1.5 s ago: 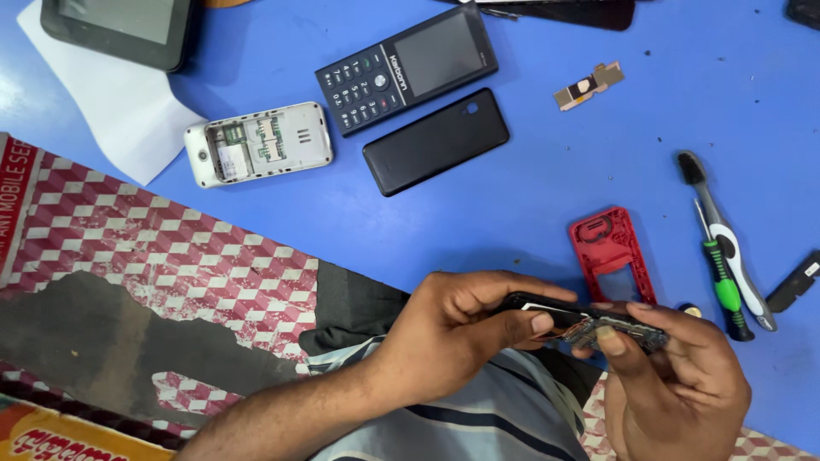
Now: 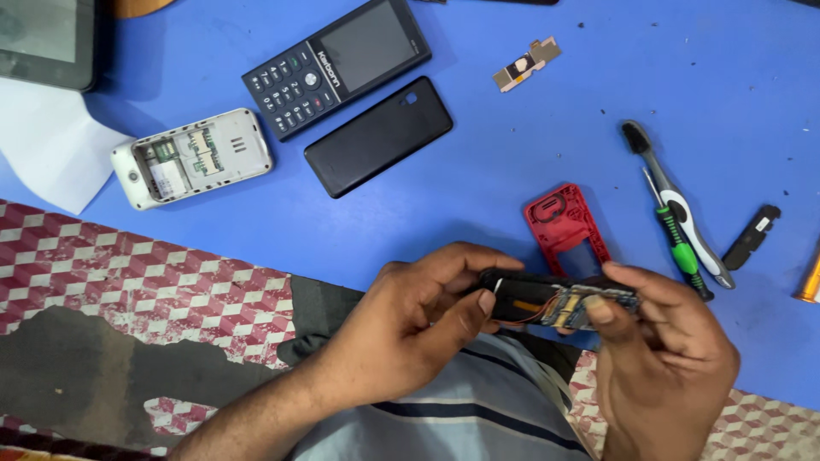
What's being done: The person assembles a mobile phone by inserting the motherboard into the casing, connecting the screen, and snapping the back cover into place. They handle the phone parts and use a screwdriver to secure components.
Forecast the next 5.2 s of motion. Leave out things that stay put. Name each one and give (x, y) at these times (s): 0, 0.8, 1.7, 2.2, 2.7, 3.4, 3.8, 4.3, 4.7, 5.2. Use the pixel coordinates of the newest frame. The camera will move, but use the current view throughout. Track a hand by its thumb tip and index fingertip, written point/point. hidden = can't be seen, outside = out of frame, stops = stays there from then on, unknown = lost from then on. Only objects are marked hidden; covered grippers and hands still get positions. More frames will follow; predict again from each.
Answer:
black keypad phone body with circuit board: (559, 302) (558, 298) (569, 299) (606, 296) (563, 301) (541, 296) (536, 281) (538, 288) (553, 347) (556, 389)
left hand: (486, 303)/(510, 274) (508, 309)/(510, 278) (522, 300)/(529, 261) (541, 352)/(548, 287) (563, 338)/(573, 314) (550, 301)/(557, 285) (541, 289)/(543, 270) (544, 300)/(551, 274) (570, 361)/(571, 342) (558, 403)/(562, 395)
right hand: (598, 299)/(615, 275) (603, 304)/(617, 290) (612, 322)/(636, 308) (633, 358)/(677, 354) (552, 370)/(554, 364) (583, 340)/(592, 310) (592, 344)/(603, 324) (587, 342)/(600, 318) (593, 363)/(619, 345) (603, 410)/(620, 392)

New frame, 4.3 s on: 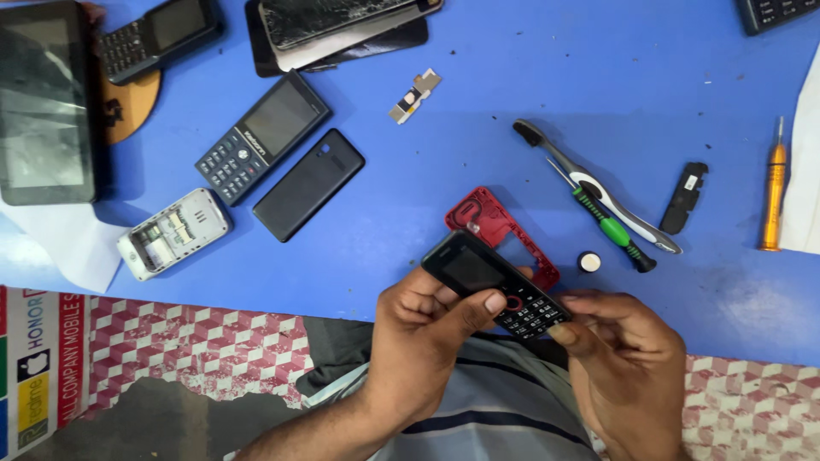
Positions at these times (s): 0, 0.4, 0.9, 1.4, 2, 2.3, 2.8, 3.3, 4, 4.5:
black keypad phone body with circuit board: (497, 287) (503, 342) (497, 383) (496, 380) (520, 327) (520, 314) (522, 311) (522, 327) (519, 316) (545, 327)
left hand: (491, 299)/(496, 273) (503, 354)/(497, 335) (474, 394)/(481, 386) (472, 386)/(489, 384) (444, 294)/(474, 288) (470, 318)/(468, 301) (473, 308)/(474, 300) (500, 345)/(484, 314) (496, 325)/(479, 331) (516, 333)/(495, 339)
right hand: (566, 333)/(574, 306) (564, 353)/(581, 332) (571, 399)/(574, 379) (565, 350)/(540, 305) (576, 333)/(592, 295) (575, 328)/(592, 290) (573, 319)/(594, 280) (583, 325)/(587, 295) (559, 375)/(571, 342) (584, 352)/(588, 301)

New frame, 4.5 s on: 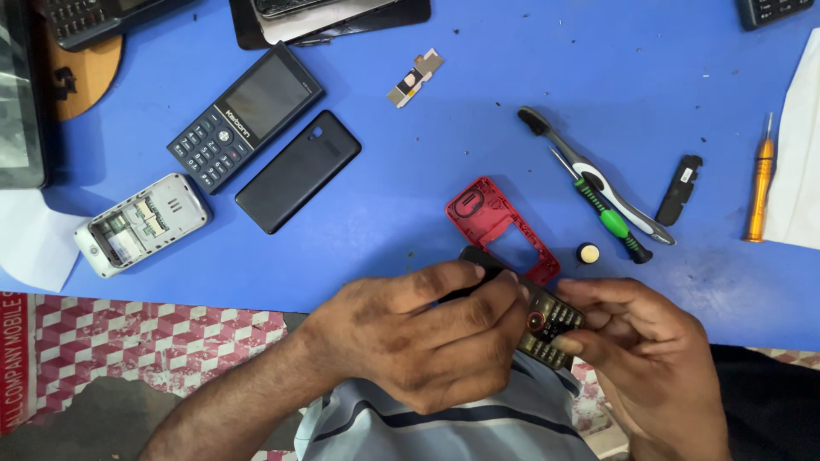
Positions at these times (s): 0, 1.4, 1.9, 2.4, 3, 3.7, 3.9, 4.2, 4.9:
black keypad phone body with circuit board: (532, 316) (528, 292) (530, 286) (538, 269) (545, 269) (549, 269) (539, 269) (508, 240) (498, 220)
left hand: (509, 325)/(487, 331) (478, 279)/(499, 237) (482, 281)/(498, 227) (431, 263)/(445, 157) (407, 211)/(412, 138) (407, 210)/(420, 154) (409, 211)/(429, 164) (428, 214)/(441, 185) (448, 216)/(464, 186)
right hand: (566, 339)/(570, 289) (577, 315)/(587, 297) (581, 310)/(585, 295) (590, 292)/(590, 275) (652, 323)/(661, 303) (658, 310)/(679, 292) (637, 310)/(651, 290) (569, 285)/(577, 254) (517, 273)/(539, 214)

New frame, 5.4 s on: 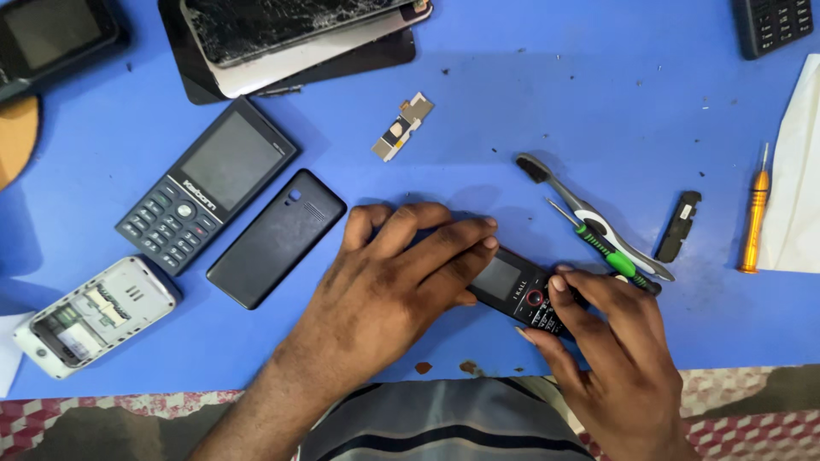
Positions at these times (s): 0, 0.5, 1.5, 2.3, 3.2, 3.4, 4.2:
black keypad phone body with circuit board: (515, 286) (512, 286) (514, 283) (510, 277) (513, 286) (521, 299) (552, 349)
red phone housing frame: (505, 305) (505, 305) hidden hidden (509, 316) (516, 322) (544, 376)
left hand: (474, 312)/(491, 247) (472, 308)/(485, 253) (468, 305)/(480, 254) (452, 283)/(495, 257) (458, 308)/(490, 272) (458, 290)/(488, 274) (483, 363)/(528, 348)
right hand: (526, 332)/(555, 282) (530, 331)/(551, 281) (530, 332)/(563, 280) (523, 324)/(551, 282) (545, 318)/(547, 296) (568, 319)/(556, 301) (581, 383)/(590, 335)

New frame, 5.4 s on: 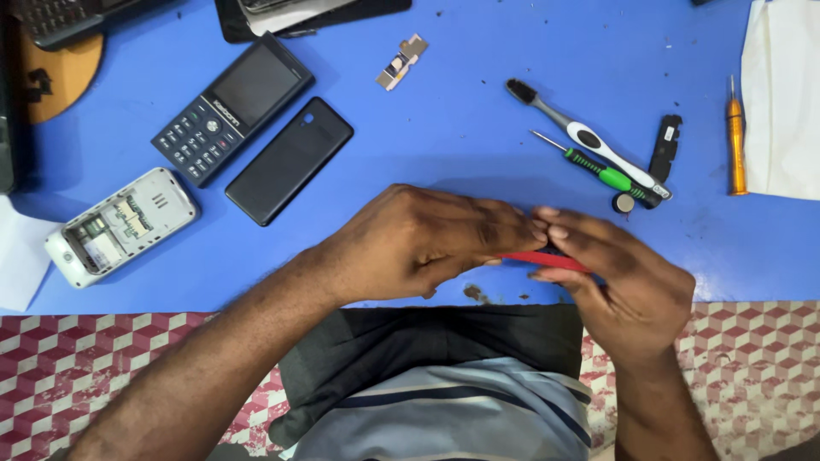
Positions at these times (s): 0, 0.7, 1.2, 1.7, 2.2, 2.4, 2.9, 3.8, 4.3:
black keypad phone body with circuit board: (548, 247) (560, 213) (548, 215) (537, 210) (547, 287) (544, 308) (533, 312) (514, 272) (503, 251)
red phone housing frame: (543, 260) (571, 247) (559, 221) (549, 199) (548, 272) (544, 291) (537, 296) (586, 356) (455, 209)
left hand: (492, 255)/(526, 242) (496, 255)/(546, 238) (510, 256)/(550, 240) (523, 274)/(513, 143) (475, 271)/(495, 249) (483, 286)/(502, 268) (479, 303)/(491, 275) (566, 426)/(555, 394) (472, 243)/(464, 209)
right hand: (541, 259)/(562, 221) (578, 244)/(608, 179) (578, 208)/(557, 182) (589, 236)/(619, 196) (592, 293)/(601, 260) (580, 297)/(595, 267) (575, 312)/(586, 271) (604, 266)/(588, 273) (543, 314)/(573, 243)

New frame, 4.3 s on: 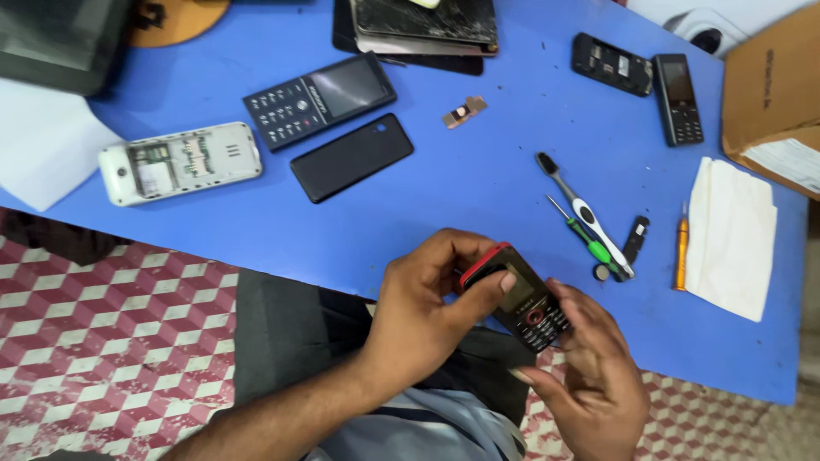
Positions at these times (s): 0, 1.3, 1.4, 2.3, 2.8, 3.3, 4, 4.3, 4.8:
black keypad phone body with circuit board: (519, 300) (520, 282) (520, 289) (530, 320) (531, 289) (528, 278) (519, 273) (519, 269) (530, 302)
red phone housing frame: (487, 260) (480, 272) (477, 266) (470, 295) (515, 306) (517, 293) (509, 289) (509, 284) (483, 281)
left hand: (509, 281)/(501, 258) (514, 319)/(502, 229) (517, 327)/(508, 237) (530, 363)/(529, 278) (530, 321)/(515, 241) (526, 300)/(504, 242) (523, 293)/(498, 242) (526, 291)/(503, 236) (532, 340)/(536, 254)
right hand: (535, 362)/(565, 308) (540, 339)/(562, 306) (542, 345)/(565, 308) (546, 363)/(593, 312) (588, 345)/(600, 298) (546, 351)/(581, 313) (572, 302)/(576, 299) (554, 310)/(571, 298) (541, 348)/(583, 299)

